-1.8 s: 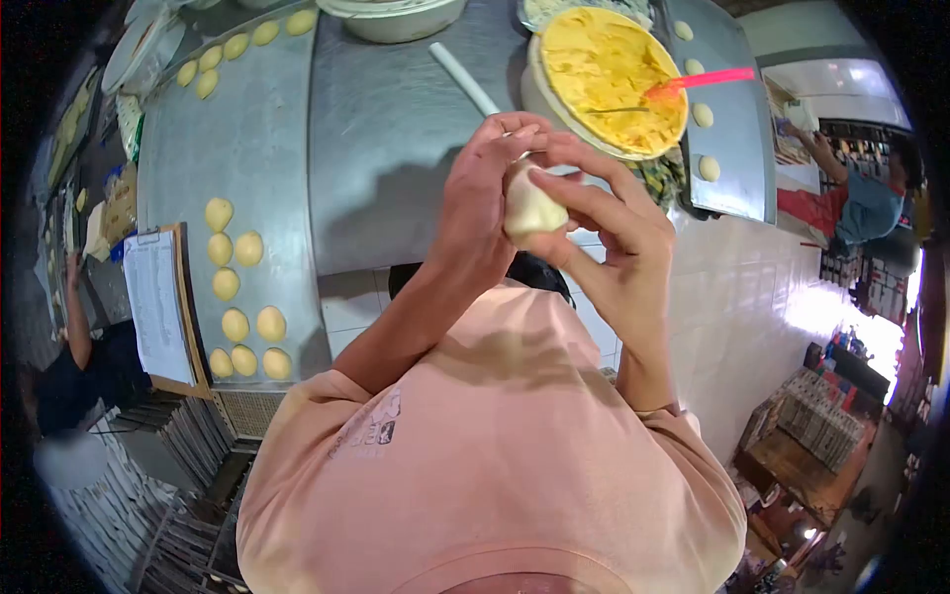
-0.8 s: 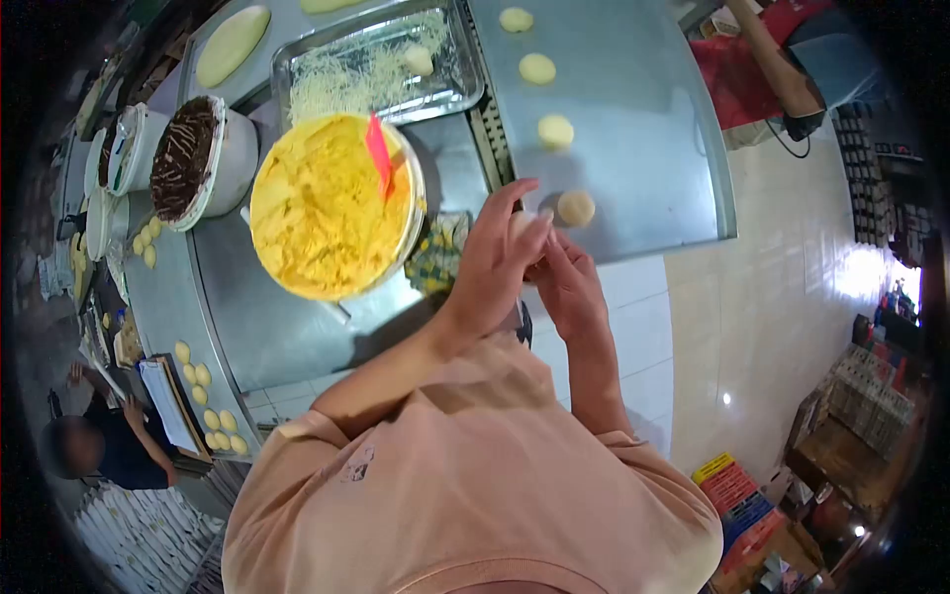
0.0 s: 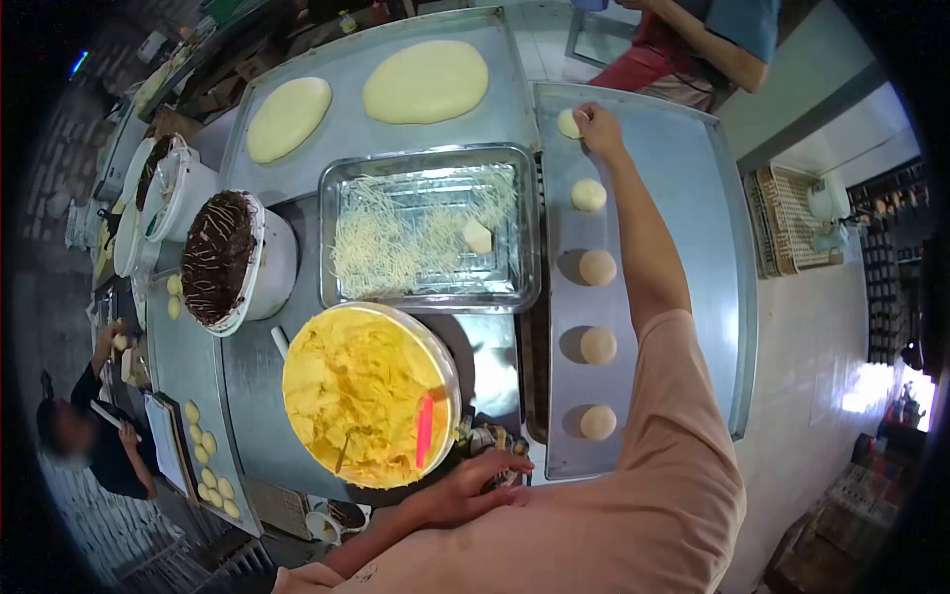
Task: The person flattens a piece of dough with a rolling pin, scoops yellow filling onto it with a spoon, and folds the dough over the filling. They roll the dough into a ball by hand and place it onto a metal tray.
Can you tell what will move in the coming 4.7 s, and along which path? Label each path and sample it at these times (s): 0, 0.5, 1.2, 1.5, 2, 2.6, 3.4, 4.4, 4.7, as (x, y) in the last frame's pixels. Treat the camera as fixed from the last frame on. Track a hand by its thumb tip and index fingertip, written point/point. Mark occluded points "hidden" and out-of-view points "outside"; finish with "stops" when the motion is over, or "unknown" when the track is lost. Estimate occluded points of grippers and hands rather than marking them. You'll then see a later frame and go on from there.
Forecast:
dough piece: (572, 123) (570, 123) (554, 132) stops
dough piece: (208, 443) (208, 443) (208, 443) (208, 443) (233, 447) (271, 453) (268, 480) (268, 480) (292, 467)
white rolling pin: (281, 340) (281, 340) (307, 412) (309, 399) (286, 413) (258, 434) (262, 487) (266, 490) (279, 433)
left hand: (519, 495)/(528, 468) (409, 534)/(430, 511) (207, 436)/(204, 428) (190, 426)/(185, 416) (244, 459)/(235, 447) (274, 456)/(260, 445) (261, 470)/(243, 447) (269, 488)/(254, 472) (297, 448)/(289, 434)
right hand: (573, 112)/(583, 104) (574, 134)/(585, 107) (353, 477)/(357, 454) (314, 438)/(322, 422) (310, 467)/(317, 454) (297, 484)/(298, 465) (308, 497)/(299, 484) (329, 493)/(324, 483) (328, 465)/(332, 459)

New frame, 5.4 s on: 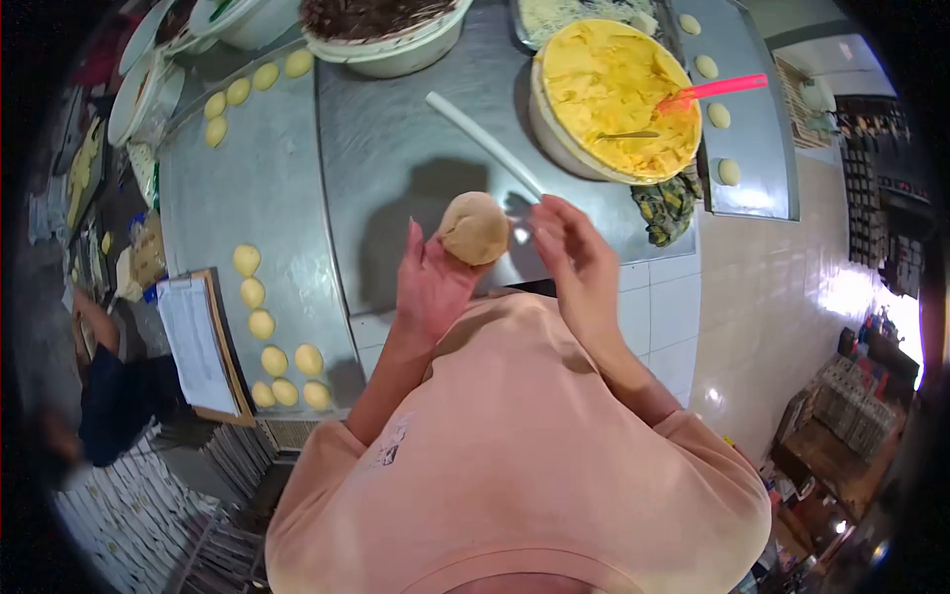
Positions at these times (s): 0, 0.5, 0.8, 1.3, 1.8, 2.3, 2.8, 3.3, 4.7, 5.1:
dough piece: (475, 229) (500, 119) (518, 83) (524, 89) (579, 105) (528, 92) (537, 94) (578, 114) (446, 188) (473, 245)
metal spoon: (628, 135) (607, 129) (652, 135) (636, 151) (647, 114) (647, 124) (627, 147) (620, 129) (632, 138) (632, 138)
left hand: (405, 220)/(464, 205) (430, 127)/(467, 120) (443, 89)/(491, 89) (440, 86)/(495, 90) (490, 72)/(571, 94) (445, 79)/(512, 84) (450, 72)/(516, 87) (497, 75)/(571, 99) (382, 191)/(400, 170) (483, 277)/(452, 174)
right hand: (550, 226)/(544, 199) (630, 137)/(627, 128) (670, 142)/(676, 139) (644, 152)/(656, 159) (674, 111)/(666, 121) (673, 136)/(675, 141) (641, 148)/(652, 157) (644, 135)/(645, 129) (521, 192)/(514, 161) (507, 279)/(510, 134)

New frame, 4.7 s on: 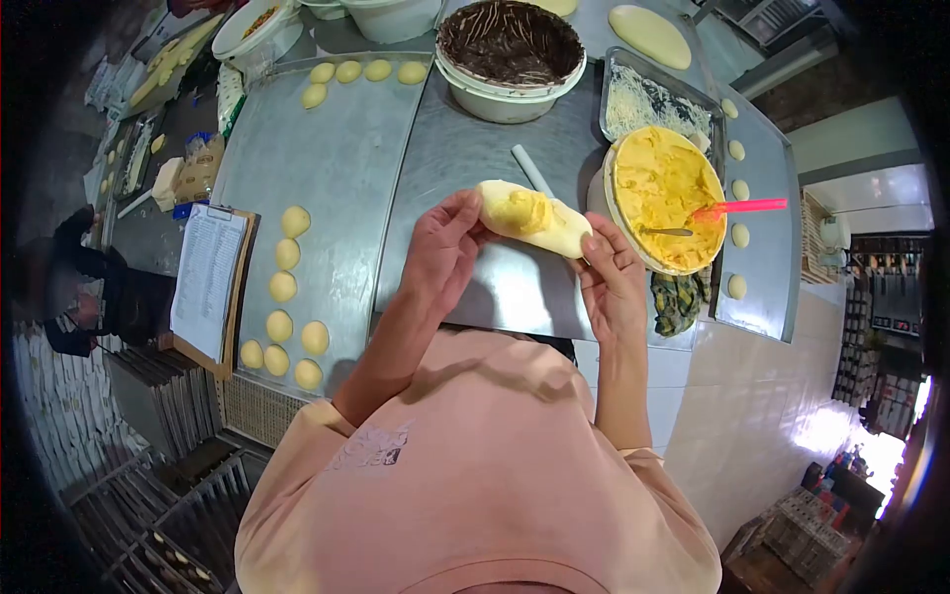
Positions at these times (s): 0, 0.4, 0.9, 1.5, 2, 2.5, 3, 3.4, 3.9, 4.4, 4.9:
dough piece: (533, 217) (566, 250) (573, 232) (584, 257) (468, 299) (477, 284) (661, 321) (757, 337) (754, 303) (763, 299) (762, 300)
left hand: (476, 201)/(492, 192) (554, 285)/(568, 197) (528, 229)/(546, 192) (512, 267)/(468, 149) (459, 184)/(551, 198) (468, 222)/(519, 238) (672, 276)/(683, 285) (769, 309)/(769, 323) (762, 282)/(764, 288) (880, 353)/(872, 361) (865, 418)/(849, 430)
right hand: (585, 241)/(584, 217) (579, 286)/(605, 188) (581, 257)/(599, 214) (591, 257)/(605, 219) (473, 304)/(481, 271) (485, 292)/(486, 269) (676, 326)/(687, 309) (764, 340)/(771, 334) (762, 305)/(749, 298) (771, 297)/(767, 293) (757, 290)/(770, 281)

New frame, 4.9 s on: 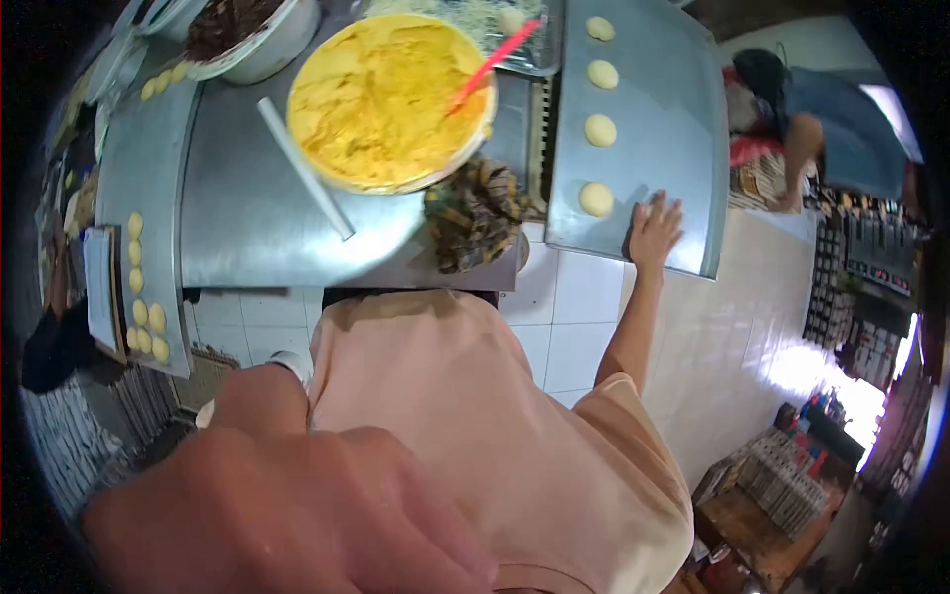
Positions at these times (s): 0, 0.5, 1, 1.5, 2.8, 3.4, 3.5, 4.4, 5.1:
dough piece: (135, 252) (135, 252) (135, 252) (134, 252) hidden (252, 246) (252, 246) (251, 234) (212, 242)
white rolling pin: (303, 169) (303, 169) (290, 153) (283, 170) (233, 163) (253, 254) (262, 252) (292, 177) (312, 135)
right hand: (647, 207)/(670, 194) (379, 246)/(390, 228) (304, 205)/(317, 183) (300, 207)/(311, 188) (258, 227)/(262, 201) (276, 265)/(273, 240) (273, 252)/(271, 220) (303, 224)/(305, 209) (224, 242)/(221, 233)

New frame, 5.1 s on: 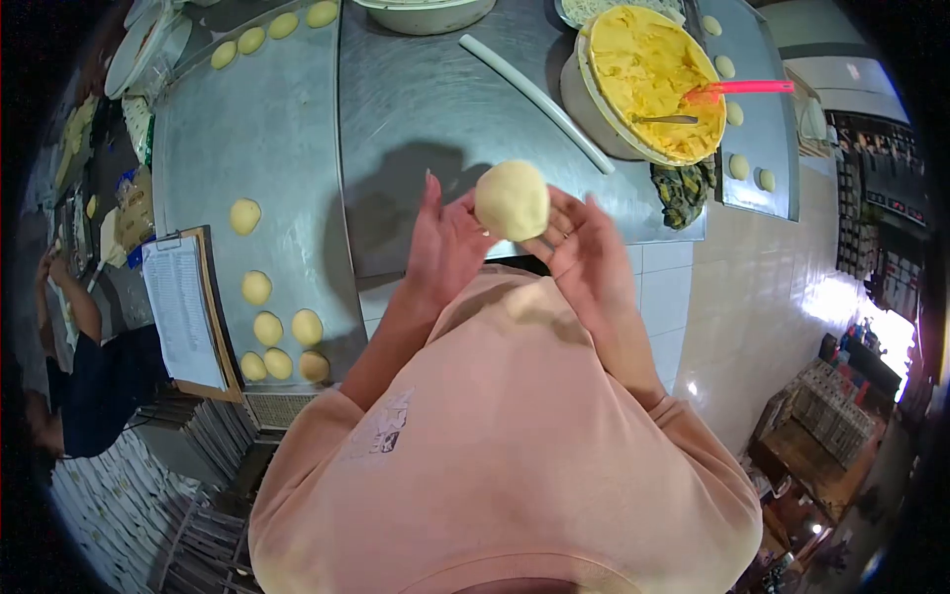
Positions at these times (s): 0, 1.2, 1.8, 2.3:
dough piece: (512, 200) (565, 80) (594, 70) (679, 100)
metal spoon: (667, 120) (669, 126) (694, 119) (699, 106)
left hand: (438, 178)/(495, 176) (516, 57)/(542, 67) (529, 37)/(571, 54) (613, 38)/(670, 73)
right hand: (589, 197)/(547, 189) (683, 137)/(693, 137) (710, 120)/(713, 134) (712, 120)/(712, 126)

